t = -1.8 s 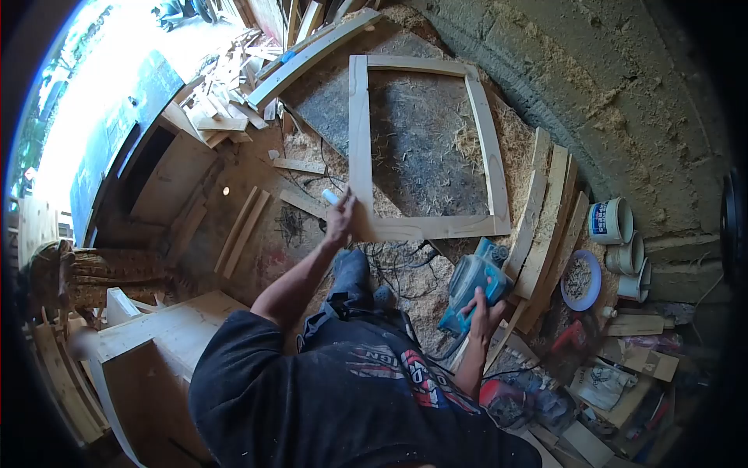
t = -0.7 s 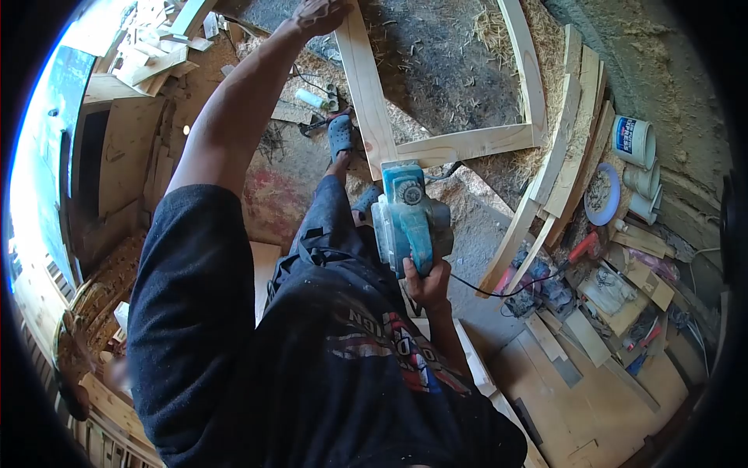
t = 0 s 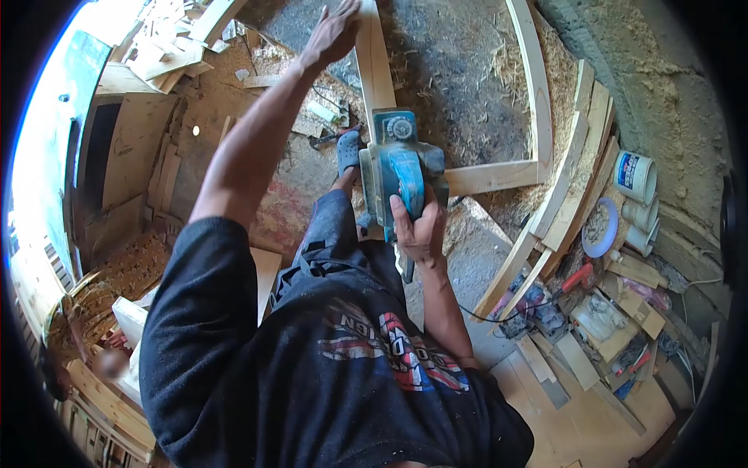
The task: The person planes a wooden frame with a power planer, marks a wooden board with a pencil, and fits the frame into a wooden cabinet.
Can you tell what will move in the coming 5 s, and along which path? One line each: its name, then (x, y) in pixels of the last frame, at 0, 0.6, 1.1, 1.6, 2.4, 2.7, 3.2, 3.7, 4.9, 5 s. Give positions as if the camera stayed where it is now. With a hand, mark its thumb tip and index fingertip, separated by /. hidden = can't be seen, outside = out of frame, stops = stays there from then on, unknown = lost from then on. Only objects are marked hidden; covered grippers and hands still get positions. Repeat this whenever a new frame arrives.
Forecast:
teal electric power planer: (400, 173) (361, 8) outside outside outside outside outside outside (518, 195) (515, 236)
rectangular wooden frame: (456, 82) (442, 52) (444, 38) (442, 36) (441, 45) (443, 44) (443, 45) (441, 40) (425, 49) (425, 54)
left hand: (357, 20)/outside (417, 211)/(428, 195) (373, 139)/(381, 110) (373, 139)/(380, 110) (372, 144)/(372, 139) (372, 140)/(375, 132) (372, 150)/(378, 141) (374, 145)/(381, 133) (305, 96)/(303, 103) (301, 93)/(293, 97)
right hand: (395, 196)/(405, 186) (352, 1)/(367, 15) outside outside outside outside outside outside (520, 223)/(524, 212) (512, 258)/(515, 251)

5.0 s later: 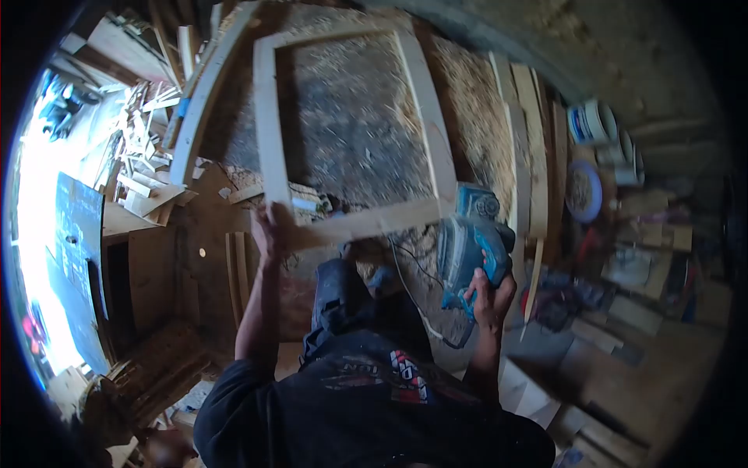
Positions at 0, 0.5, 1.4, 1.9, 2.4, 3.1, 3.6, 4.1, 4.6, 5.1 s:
teal electric power planer: (476, 250) (472, 301) (448, 209) (434, 141) (417, 66) (403, 38) (421, 71) (397, 50) (319, 47) (277, 53)
rectangular wooden frame: (353, 131) (365, 140) (358, 133) (355, 129) (348, 120) (348, 116) (341, 159) (337, 159) stops
left hand: (271, 205)/(267, 209) (360, 237)/(354, 204) (366, 238)/(371, 208) (365, 237)/(369, 205) (365, 231)/(367, 204) (407, 227)/(403, 198) (379, 286)/(381, 259) (373, 279)/(380, 263) stops
right hand: (479, 270)/(483, 262) (472, 315)/(472, 310) (445, 221)/(444, 221) (427, 140)/(436, 138) (413, 51)/(416, 66) (399, 17)/(403, 34) (420, 62)/(423, 71) (408, 45)/(412, 48) (326, 39)/(334, 43) (273, 45)/(283, 47)

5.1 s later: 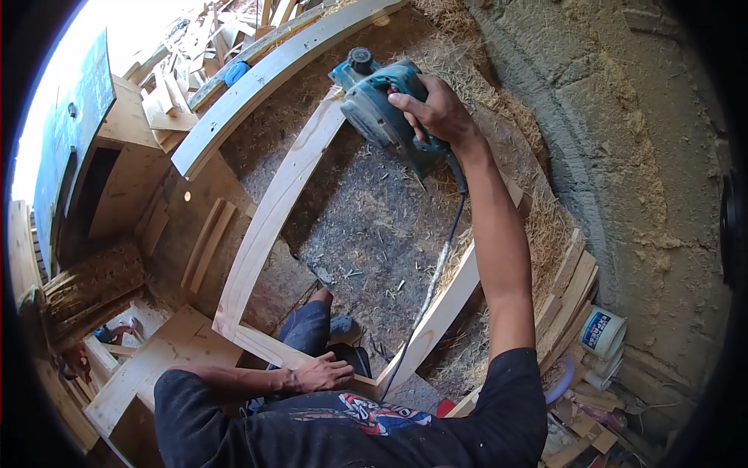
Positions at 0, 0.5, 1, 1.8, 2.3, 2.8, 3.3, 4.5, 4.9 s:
teal electric power planer: (388, 110) (354, 91) (490, 407) outside outside (416, 463) (406, 430) (411, 429) (432, 408)
rectangular wooden frame: (365, 239) (361, 243) (356, 260) outside outside (392, 328) (397, 317) stops
left hand: (339, 387)/(352, 375) (338, 385)/(351, 373) (320, 377)/(338, 359) outside outside (361, 385)/(373, 377) (366, 390)/(376, 378) (369, 390)/(376, 381) (370, 391)/(381, 384)
right hand: (391, 99)/(400, 105) (351, 76)/(361, 82) (519, 412)/(520, 391) outside outside outside/(421, 463) (393, 440)/(399, 437) (396, 441)/(402, 433) (418, 420)/(422, 411)

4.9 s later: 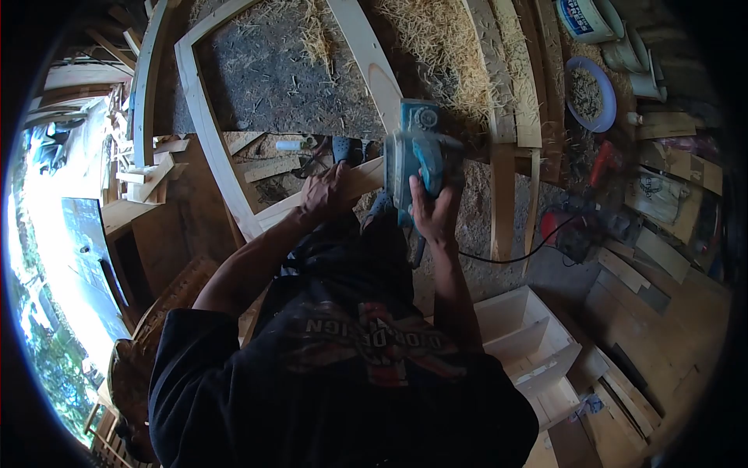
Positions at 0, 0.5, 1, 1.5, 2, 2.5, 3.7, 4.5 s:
teal electric power planer: (421, 159) (386, 84) (422, 179) (409, 145) (364, 48) outside (440, 58) (438, 71)
rectangular wooden frame: (292, 94) (285, 93) (285, 94) (284, 90) (280, 86) (282, 83) (243, 100) (67, 135)
left hand: (359, 193)/(351, 172) (356, 191)/(348, 172) (357, 189)/(347, 172) (358, 193)/(350, 172) (355, 192)/(345, 168) (348, 190)/(340, 170) (311, 225)/(303, 183) (84, 147)/(70, 107)
right hand: (413, 181)/(419, 173) (372, 84)/(384, 86) (420, 205)/(427, 194) (405, 162)/(410, 154) (351, 42)/(361, 47) outside (447, 46)/(445, 47) (438, 53)/(446, 64)

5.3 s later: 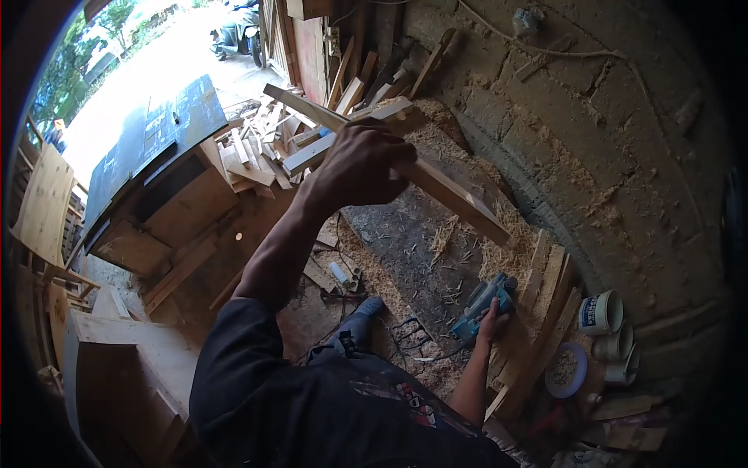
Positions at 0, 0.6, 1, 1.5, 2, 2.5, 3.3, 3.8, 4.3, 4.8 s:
teal electric power planer: (485, 309) (484, 309) (483, 308) (483, 311) (484, 335) (471, 408) (435, 349) (442, 328) (466, 299) (485, 268)
rectangular wooden frame: (386, 158) (371, 133) (406, 130) (414, 126) (457, 186) (431, 238) (419, 237) (420, 236) (422, 233) (424, 231)
left hand: (404, 169)/(409, 164) (328, 70)/(349, 66) (396, 18)/(420, 24) (413, 8)/(432, 17) (521, 141)/(513, 145) (486, 290)/(478, 279) (399, 311)/(417, 295) (401, 309)/(419, 293) stops
right hand: (497, 296)/(493, 302) (496, 296)/(492, 302) (497, 297)/(488, 307) (497, 297)/(492, 300) (497, 326)/(494, 324) (467, 416)/(471, 413) (426, 358)/(428, 362) (429, 338)/(435, 340) (456, 305)/(459, 308) (483, 261)/(482, 269)

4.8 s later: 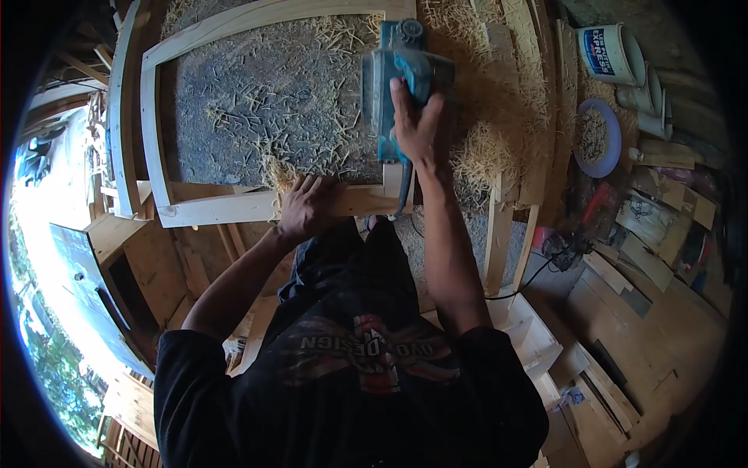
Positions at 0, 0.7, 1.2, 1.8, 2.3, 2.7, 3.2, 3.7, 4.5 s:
teal electric power planer: (406, 89) (403, 43) (410, 211) (495, 294) (496, 308) (496, 305) (488, 308) (489, 304) (464, 315)
rectangular wooden frame: (276, 105) (274, 107) (276, 113) (266, 158) (205, 165) (206, 220) (217, 226) (266, 152) (282, 121)
left hand: (342, 216)/(344, 184) (342, 216)/(344, 185) (346, 218)/(343, 188) (239, 232)/(258, 189) (160, 218)/(176, 164) (200, 253)/(210, 221) (265, 261)/(259, 229) (329, 219)/(326, 193) (218, 218)/(230, 217)
right hand: (392, 85)/(402, 90) (393, 22)/(411, 29) (402, 239)/(412, 229) (484, 320)/(486, 317) (491, 326)/(495, 319) (497, 323)/(500, 315) (495, 324)/(494, 320) (495, 323)/(496, 312) (479, 334)/(481, 318)

